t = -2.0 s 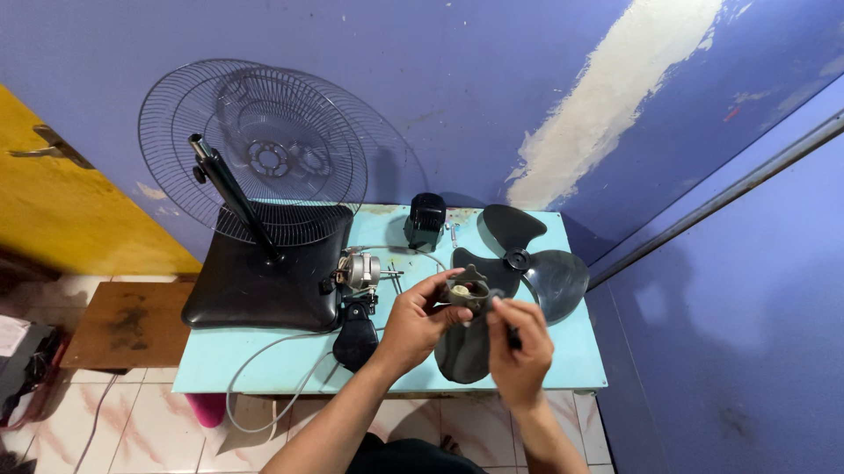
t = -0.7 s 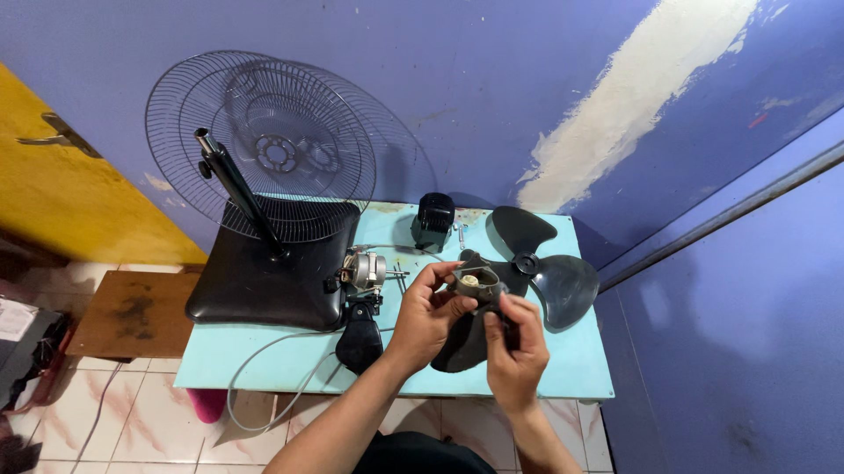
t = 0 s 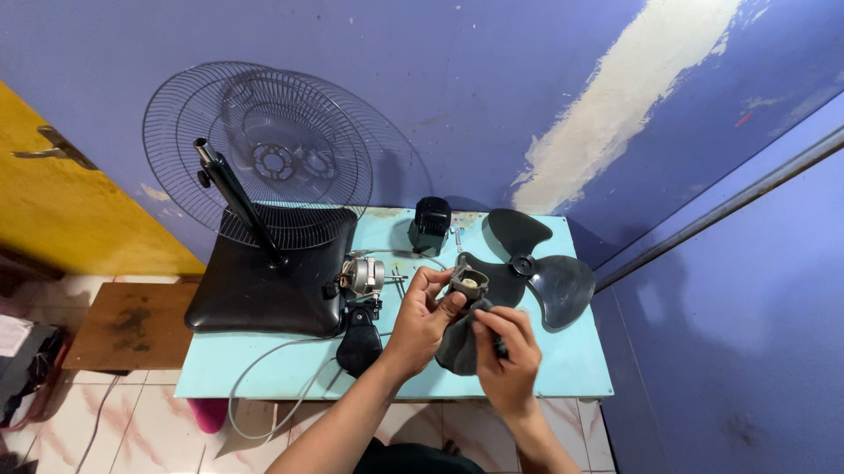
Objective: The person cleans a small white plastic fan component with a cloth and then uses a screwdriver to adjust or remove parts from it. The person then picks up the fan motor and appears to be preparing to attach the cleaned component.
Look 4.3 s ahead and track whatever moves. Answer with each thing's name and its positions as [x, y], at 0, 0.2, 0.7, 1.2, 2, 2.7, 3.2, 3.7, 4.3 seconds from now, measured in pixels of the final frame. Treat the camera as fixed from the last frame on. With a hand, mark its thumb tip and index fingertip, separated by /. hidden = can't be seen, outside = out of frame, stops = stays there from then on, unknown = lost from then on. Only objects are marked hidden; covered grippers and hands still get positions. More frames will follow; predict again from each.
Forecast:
small gray gearbox housing with white gear: [468, 283] [474, 287] [481, 287] [480, 290] [486, 288] [475, 298] [470, 294] [470, 287] [465, 293]
dark gray cloth: [463, 344] [461, 350] [468, 347] [463, 358] [476, 360] [472, 362] [473, 353] [457, 356] [461, 352]
left hand: [461, 293]/[456, 282] [466, 304]/[458, 286] [476, 320]/[461, 264] [479, 327]/[468, 268] [481, 324]/[471, 269] [473, 316]/[466, 282] [476, 324]/[467, 275] [463, 306]/[466, 263] [470, 311]/[468, 266]
right hand: [477, 320]/[482, 311] [487, 313]/[493, 303] [491, 318]/[490, 307] [491, 320]/[487, 312] [492, 316]/[501, 312] [499, 321]/[512, 324] [489, 317]/[498, 308] [482, 322]/[490, 314] [477, 321]/[483, 315]

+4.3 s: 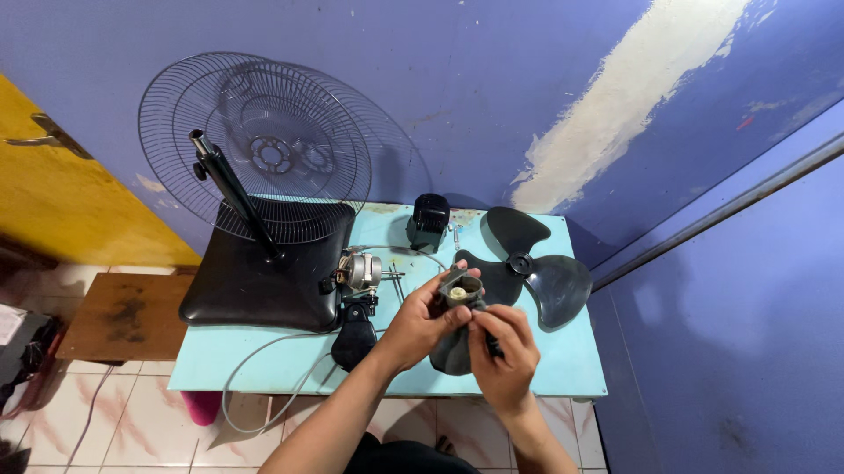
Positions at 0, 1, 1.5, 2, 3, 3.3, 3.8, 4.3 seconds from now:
small gray gearbox housing with white gear: [462, 291] [460, 292] [463, 292] [459, 288] [467, 298] [467, 298] [468, 314] [461, 320]
dark gray cloth: [456, 350] [451, 355] [454, 354] [458, 348] [457, 366] [461, 361] [500, 320] [475, 360]
left hand: [466, 309]/[464, 263] [450, 299]/[458, 275] [454, 301]/[463, 274] [454, 299]/[459, 272] [463, 316]/[469, 279] [463, 314]/[468, 280] [473, 336]/[472, 294] [457, 338]/[464, 304]
right hand: [473, 319]/[479, 314] [475, 319]/[479, 310] [481, 320]/[482, 308] [487, 315]/[490, 303] [492, 319]/[489, 310] [492, 317]/[490, 309] [488, 312]/[478, 295] [509, 310]/[510, 292]

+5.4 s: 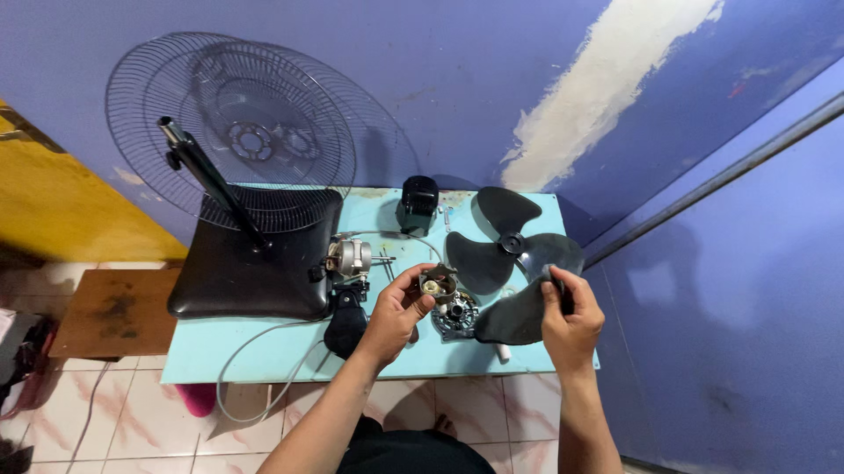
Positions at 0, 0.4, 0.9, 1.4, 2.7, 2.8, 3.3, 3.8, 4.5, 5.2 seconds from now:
small gray gearbox housing with white gear: [438, 283] [454, 295] [470, 301] [472, 298] [424, 247] [420, 243] [441, 248] [455, 263] [450, 260] [451, 280]
dark gray cloth: [513, 317] [530, 331] [522, 339] [524, 339] [465, 337] [454, 338] [469, 331] [468, 300] [444, 319] [454, 338]
left hand: [435, 297]/[436, 269] [451, 306]/[453, 282] [471, 311]/[470, 287] [469, 306]/[471, 286] [436, 265]/[406, 237] [430, 260]/[406, 229] [432, 260]/[440, 228] [446, 276]/[455, 249] [442, 268]/[448, 243] [438, 291]/[452, 263]
right hand: [546, 284]/[554, 270] [564, 301]/[570, 290] [526, 326]/[539, 311] [538, 324]/[544, 315] [478, 297]/[486, 282] [475, 308]/[477, 288] [505, 294]/[509, 297] [480, 281]/[490, 273] [465, 303]/[465, 292] [477, 306]/[476, 288]

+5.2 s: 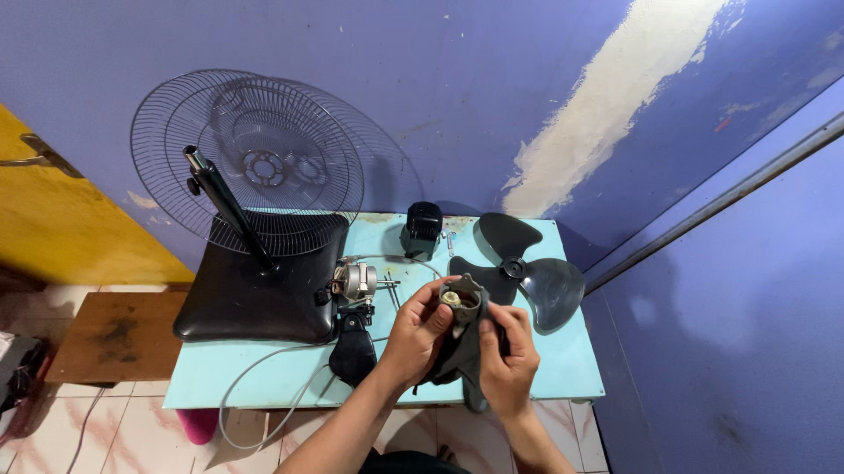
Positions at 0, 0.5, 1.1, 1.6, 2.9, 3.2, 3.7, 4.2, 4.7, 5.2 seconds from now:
small gray gearbox housing with white gear: [460, 298] [466, 302] [468, 309] [472, 317] [468, 319] [468, 316] [463, 312] [458, 301] [457, 299] [471, 300]
dark gray cloth: [463, 354] [487, 336] [486, 345] [491, 346] [481, 365] [478, 353] [475, 345] [463, 359] [456, 360] [470, 347]
left hand: [448, 308]/[461, 280] [458, 314]/[466, 284] [468, 327]/[470, 292] [477, 338]/[475, 298] [453, 331]/[455, 307] [452, 323]/[454, 302] [451, 315]/[448, 293] [448, 307]/[457, 282] [450, 304]/[451, 280] [452, 299]/[455, 287]
right hand: [485, 323]/[485, 305] [509, 315]/[500, 300] [505, 320]/[487, 301] [503, 315]/[494, 292] [502, 313]/[495, 312] [506, 316]/[498, 310] [499, 315]/[493, 306] [480, 327]/[482, 317] [472, 331]/[476, 320] [491, 316]/[497, 304]

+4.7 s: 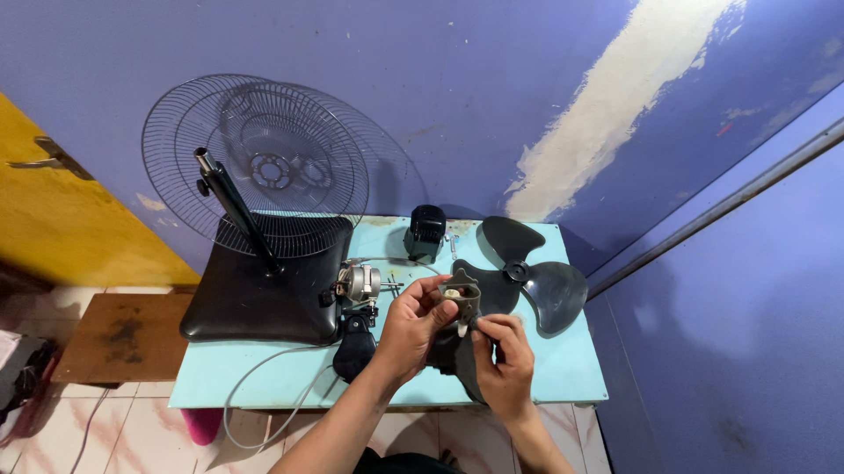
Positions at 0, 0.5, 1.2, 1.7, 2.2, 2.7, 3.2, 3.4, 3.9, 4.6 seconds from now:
dark gray cloth: [459, 359] [473, 346] [460, 346] [464, 368] [465, 365] [469, 367] [463, 376] [473, 368] stops
left hand: [453, 304]/[453, 280] [455, 298]/[458, 286] [453, 292]/[443, 286] [457, 298]/[442, 286] [448, 298]/[443, 283] [439, 295]/[443, 280] [440, 298]/[450, 294] [436, 298]/[446, 293] [439, 301]/[458, 296] [471, 320]/[470, 283]
right hand: [474, 330]/[479, 320] [493, 316]/[499, 304] [486, 322]/[483, 314] [490, 328]/[483, 312] [490, 328]/[484, 315] [496, 331]/[488, 318] [495, 336]/[488, 328] [502, 331]/[496, 321] [494, 323]/[494, 308] [492, 324]/[494, 310]

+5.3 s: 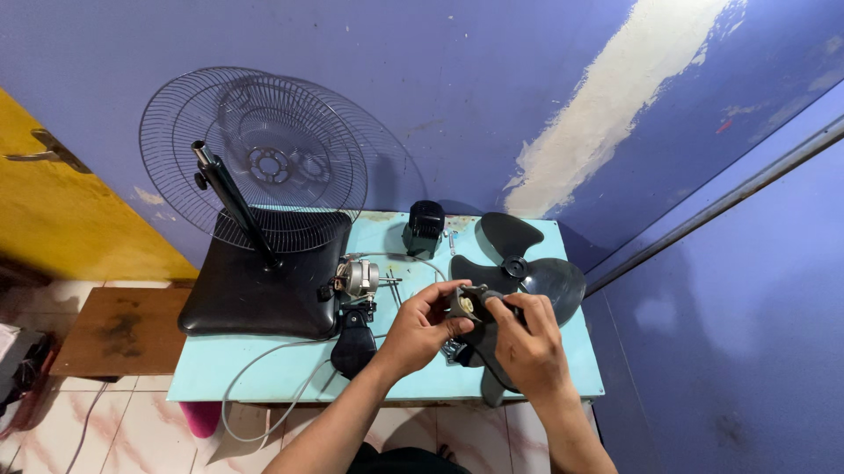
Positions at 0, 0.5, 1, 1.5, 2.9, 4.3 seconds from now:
small gray gearbox housing with white gear: [468, 303] [468, 300] [478, 304] [480, 287] [483, 284] [481, 297]
dark gray cloth: [489, 352] [485, 350] [486, 344] [466, 354] [489, 353] [568, 368]
left hand: [473, 325]/[471, 286] [470, 322]/[464, 284] [472, 324]/[466, 298] [468, 306]/[461, 284] [471, 298]/[468, 263] [489, 319]/[480, 284]
right hand: [504, 315]/[492, 296] [503, 314]/[501, 304] [504, 302]/[503, 290] [501, 304]/[503, 295] [521, 328]/[518, 317] [518, 347]/[519, 334]

